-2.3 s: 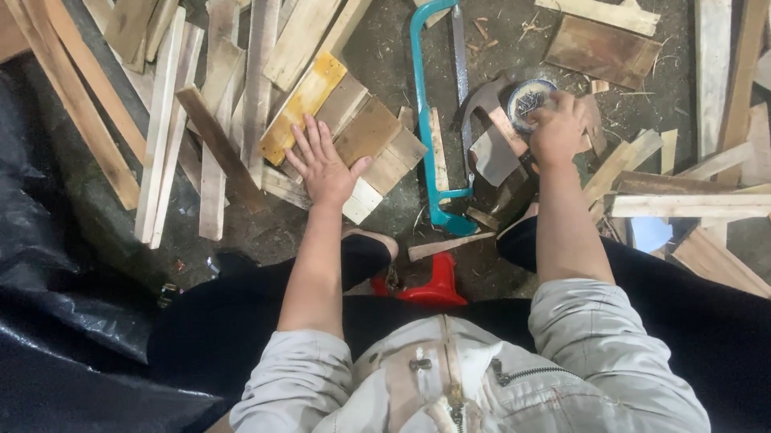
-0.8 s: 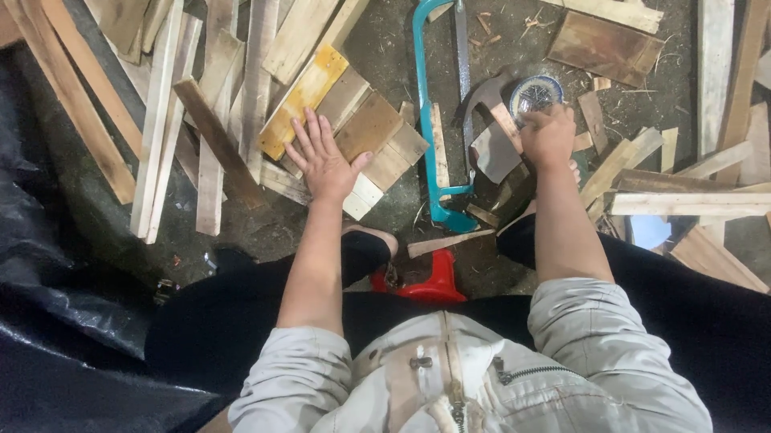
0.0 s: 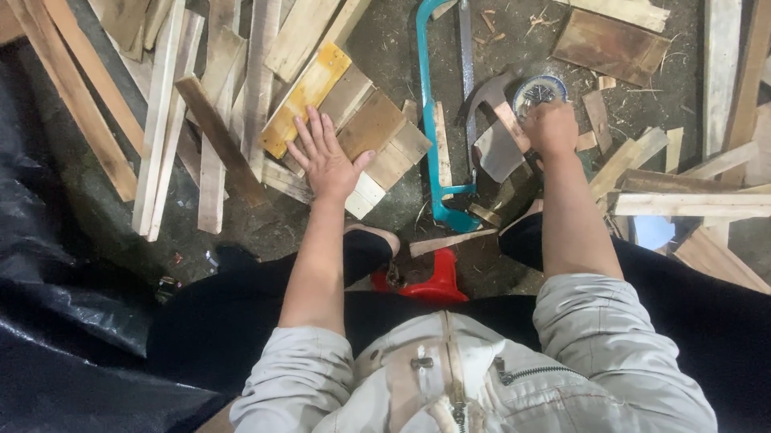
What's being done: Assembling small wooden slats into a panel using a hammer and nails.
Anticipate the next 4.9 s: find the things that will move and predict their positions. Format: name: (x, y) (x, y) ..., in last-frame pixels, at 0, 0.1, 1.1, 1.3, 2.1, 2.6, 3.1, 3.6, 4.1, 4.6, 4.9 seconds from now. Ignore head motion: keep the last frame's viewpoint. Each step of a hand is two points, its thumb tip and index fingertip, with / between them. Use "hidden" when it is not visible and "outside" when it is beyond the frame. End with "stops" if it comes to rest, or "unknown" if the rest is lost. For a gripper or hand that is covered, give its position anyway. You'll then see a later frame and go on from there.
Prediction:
claw hammer: (514, 129) (514, 129) (514, 129) (514, 129) (514, 129) (514, 129) (514, 129) (526, 106) (528, 107) (519, 106) (512, 95)
small nail: hidden hidden (518, 96) (446, 99) (296, 142) stops
left hand: (371, 154)/(323, 116) (372, 155)/(325, 115) (376, 148)/(335, 112) (395, 128)/(381, 114) (299, 142)/(294, 142) (304, 146)/(304, 147) (303, 147)/(301, 148) (302, 144)/(303, 145) (304, 144)/(305, 145) (301, 149)/(300, 151) (306, 149)/(297, 146)
right hand: (531, 117)/(535, 117) (532, 118)/(535, 117) (521, 91)/(535, 75) (444, 109)/(457, 87) (401, 124)/(398, 102) (461, 98)/(458, 89) (520, 104)/(519, 97) (551, 109)/(550, 108) (555, 111)/(552, 109) (532, 124)/(541, 104) (528, 104)/(536, 94)

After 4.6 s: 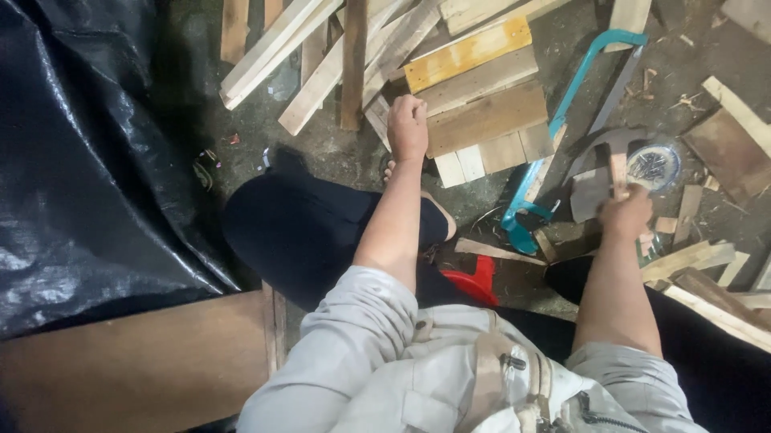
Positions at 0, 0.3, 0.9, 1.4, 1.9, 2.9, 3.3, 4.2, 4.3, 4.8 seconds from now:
claw hammer: (619, 180) (629, 168) (441, 137) (458, 135) (452, 130) (450, 133) (452, 134) (452, 122) (454, 127) (468, 123)
right hand: (612, 201)/(630, 189) (628, 183)/(638, 178) (453, 152)/(461, 137) (463, 145)/(466, 128) (458, 144)/(462, 127) (458, 148)/(463, 134) (463, 150)/(466, 135) (461, 139)/(467, 142) (458, 139)/(465, 145) (470, 135)/(465, 137)

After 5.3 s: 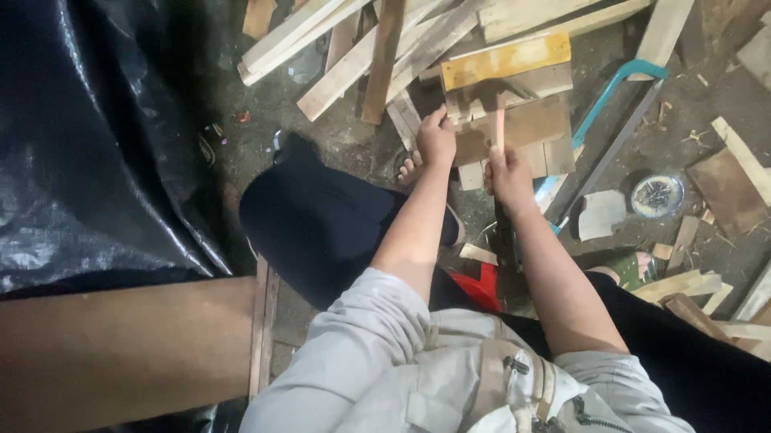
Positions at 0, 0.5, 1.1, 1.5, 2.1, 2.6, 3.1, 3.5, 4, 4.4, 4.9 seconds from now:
claw hammer: (499, 135) (484, 131) (495, 136) (498, 130) (514, 132) (507, 135) (495, 131) (507, 130) (489, 135) (498, 145) (482, 140)
left hand: (449, 120)/(445, 108) (448, 117)/(445, 106) (446, 120)/(441, 107) (444, 115)/(441, 105) (444, 117)/(442, 108) (442, 125)/(437, 110) (437, 116)/(437, 115) (438, 126)/(438, 116) stops
right hand: (497, 146)/(491, 150) (489, 149)/(495, 149) (490, 152)/(496, 133) (492, 149)/(493, 126) (498, 152)/(508, 129) (494, 157)/(500, 131) (488, 154)/(495, 140) (492, 149)/(501, 130) (486, 156)/(492, 145) (487, 161)/(496, 154) (482, 156)/(492, 160)

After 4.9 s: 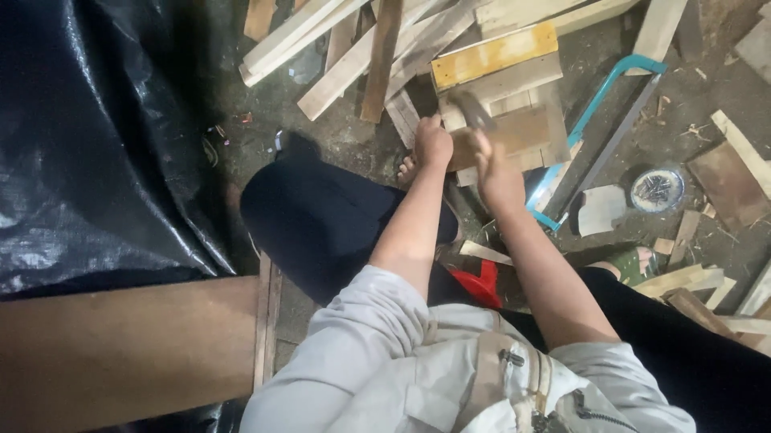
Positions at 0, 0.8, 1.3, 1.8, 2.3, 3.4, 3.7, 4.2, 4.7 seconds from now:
claw hammer: (482, 140) (497, 138) (513, 120) (497, 113) (511, 119) (611, 166) (594, 167) (573, 159) (574, 151)
wide brown wooden slat: (506, 136) (506, 136) (506, 136) (506, 136) (506, 136) (522, 152) (522, 144) (504, 134) (502, 129)
wooden panel with yellow slat: (502, 89) (502, 89) (502, 89) (507, 89) (481, 103) (496, 106) stops
left hand: (444, 129)/(441, 122) (436, 124)/(440, 124) (437, 99)/(430, 99) (440, 90)/(437, 93) (416, 88)/(432, 90) (444, 150)/(433, 134) (453, 140)/(430, 119) (444, 143)/(436, 141) (446, 145)/(438, 139)
right hand: (482, 156)/(492, 160) (485, 154)/(494, 151) (500, 139)/(511, 144) (486, 128)/(493, 133) (493, 134)/(501, 123) (603, 174)/(592, 179) (585, 177)/(580, 180) (561, 168)/(563, 176) (561, 160)/(562, 163)

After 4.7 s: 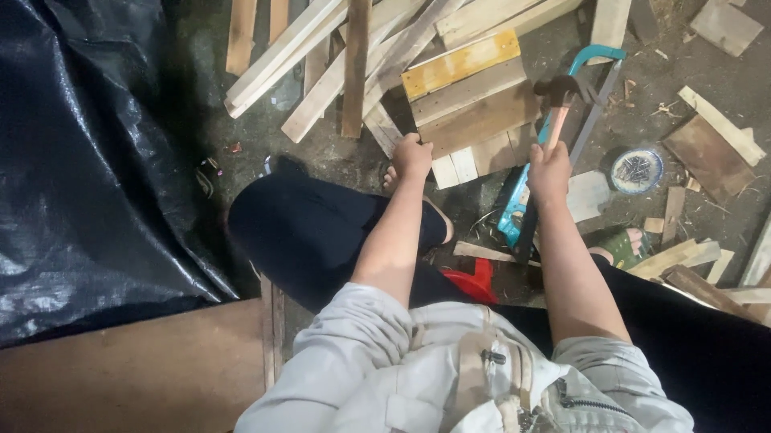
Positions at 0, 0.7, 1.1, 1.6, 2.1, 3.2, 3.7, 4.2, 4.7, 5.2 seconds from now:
claw hammer: (554, 135) (594, 177) (606, 190) stops
small nail: hidden hidden hidden hidden hidden hidden hidden (605, 152) (546, 117) (549, 117)
left hand: (428, 144)/(421, 139) (440, 133)/(415, 140) (424, 124)/(389, 122) (485, 171)/(462, 117) (484, 173)/(462, 119) (485, 174)/(463, 120) (485, 174)/(464, 120) (489, 173)/(467, 120) (510, 179)/(478, 134) (511, 175)/(475, 131)
right hand: (542, 145)/(544, 148) (586, 188)/(592, 186) (616, 199)/(621, 201) (634, 208)/(632, 201) (620, 209)/(620, 206) (605, 215)/(615, 199) (604, 213)/(611, 207) (605, 158)/(613, 156) (548, 122)/(553, 117) (553, 123)/(555, 118)

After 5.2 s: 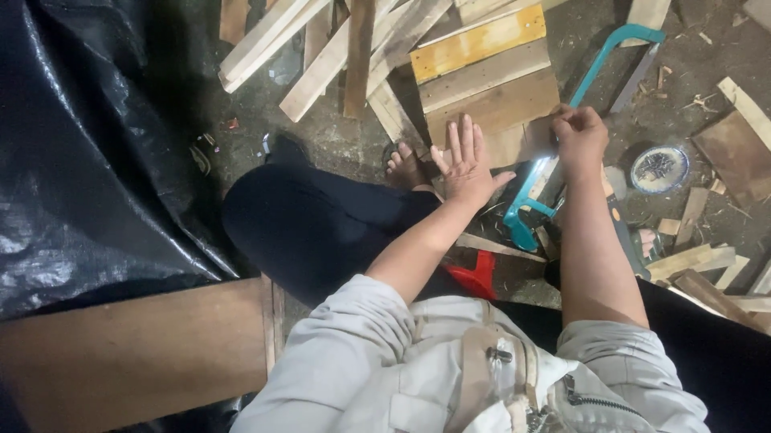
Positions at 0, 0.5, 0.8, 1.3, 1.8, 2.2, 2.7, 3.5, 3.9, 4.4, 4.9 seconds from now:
claw hammer: (611, 198) (611, 198) (611, 198) (611, 198) (611, 198) (611, 198) (611, 198) (611, 198) (611, 198) (607, 180) (602, 113)
left hand: (511, 174)/(474, 126) (492, 155)/(466, 115) (477, 144)/(425, 115) (476, 140)/(426, 112) (476, 140)/(424, 109) (471, 139)/(424, 102) (430, 109)/(420, 100) (431, 107)/(424, 105) (428, 113)/(421, 107) (429, 114)/(424, 105) (433, 119)/(426, 102)
right hand: (558, 120)/(561, 115) (553, 127)/(555, 122) (551, 128)/(553, 124) (549, 129)/(549, 124) (550, 131)/(551, 125) (554, 120)/(557, 116) (555, 122)/(559, 119) (554, 129)/(556, 124) (647, 160)/(646, 157) (597, 212)/(620, 204) (611, 159)/(647, 106)

